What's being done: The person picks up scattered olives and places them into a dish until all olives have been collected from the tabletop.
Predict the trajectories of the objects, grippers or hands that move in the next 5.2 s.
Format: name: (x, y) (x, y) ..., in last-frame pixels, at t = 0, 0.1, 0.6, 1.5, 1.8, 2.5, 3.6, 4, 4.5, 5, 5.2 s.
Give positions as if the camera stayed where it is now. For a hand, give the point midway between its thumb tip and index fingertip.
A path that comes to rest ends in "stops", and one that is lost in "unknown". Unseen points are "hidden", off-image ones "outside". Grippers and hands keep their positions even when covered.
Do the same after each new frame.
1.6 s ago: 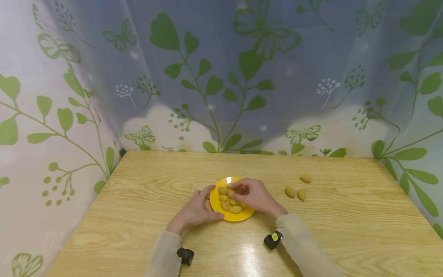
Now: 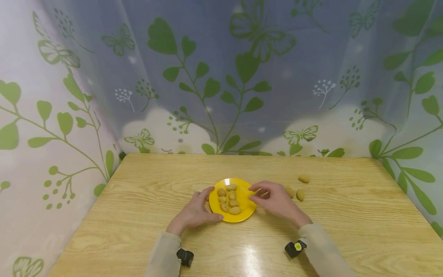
right hand: (248, 192) (250, 192) (261, 191) (281, 192) (286, 191) (296, 190) (295, 192) (295, 193) (297, 194) (293, 195) (290, 195)

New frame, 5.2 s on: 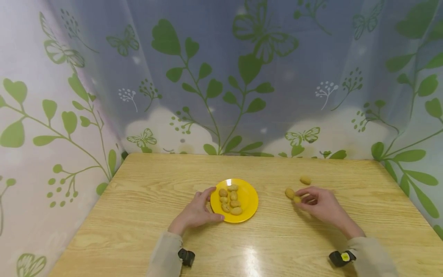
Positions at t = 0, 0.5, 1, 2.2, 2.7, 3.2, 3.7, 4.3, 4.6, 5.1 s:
yellow-green olive: (297, 200) (288, 200) (278, 200) (253, 201) (246, 202) stops
right hand: (292, 197) (284, 198) (274, 198) (250, 200) (243, 201) (241, 203) (245, 200) (257, 195) (265, 193) (278, 190)

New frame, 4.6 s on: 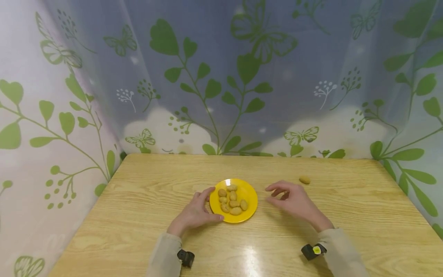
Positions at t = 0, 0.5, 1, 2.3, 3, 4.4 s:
yellow-green olive: (289, 193) (289, 193) (289, 193) (289, 192) (289, 193) (266, 192)
right hand: (265, 193) (277, 190) (285, 189) (285, 190) (285, 191) (263, 190)

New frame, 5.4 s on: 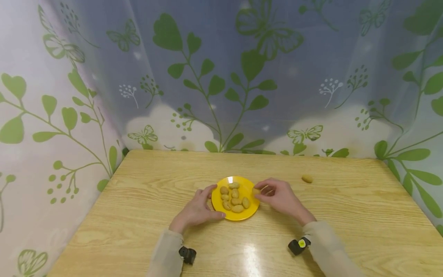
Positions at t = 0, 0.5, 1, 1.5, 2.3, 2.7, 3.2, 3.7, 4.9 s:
yellow-green olive: (256, 192) (250, 191) (243, 190) (240, 192) stops
right hand: (253, 190) (247, 190) (242, 189) (238, 191) (237, 192) (240, 190) (248, 186) (261, 182) (291, 175)

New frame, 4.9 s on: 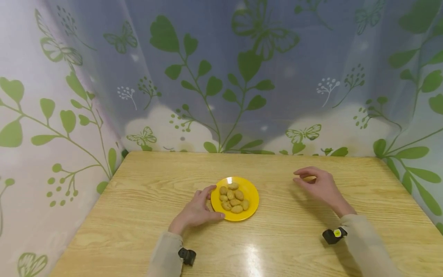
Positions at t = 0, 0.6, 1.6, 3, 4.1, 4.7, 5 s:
yellow-green olive: (306, 178) (306, 178) (306, 177) (308, 180) (294, 185) (282, 188) (277, 189)
right hand: (290, 175) (298, 173) (303, 175) (304, 178) (290, 184) (280, 187) (274, 188)

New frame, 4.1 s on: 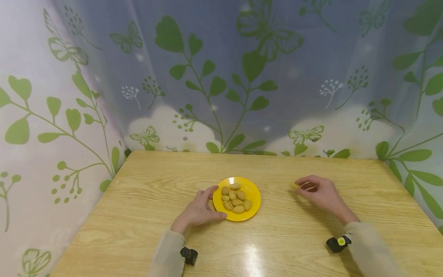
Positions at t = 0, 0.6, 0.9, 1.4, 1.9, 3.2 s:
yellow-green olive: (296, 186) (284, 189) (279, 190) (268, 189) (258, 188) hidden
right hand: (292, 185) (281, 188) (276, 188) (266, 187) (256, 187) unknown

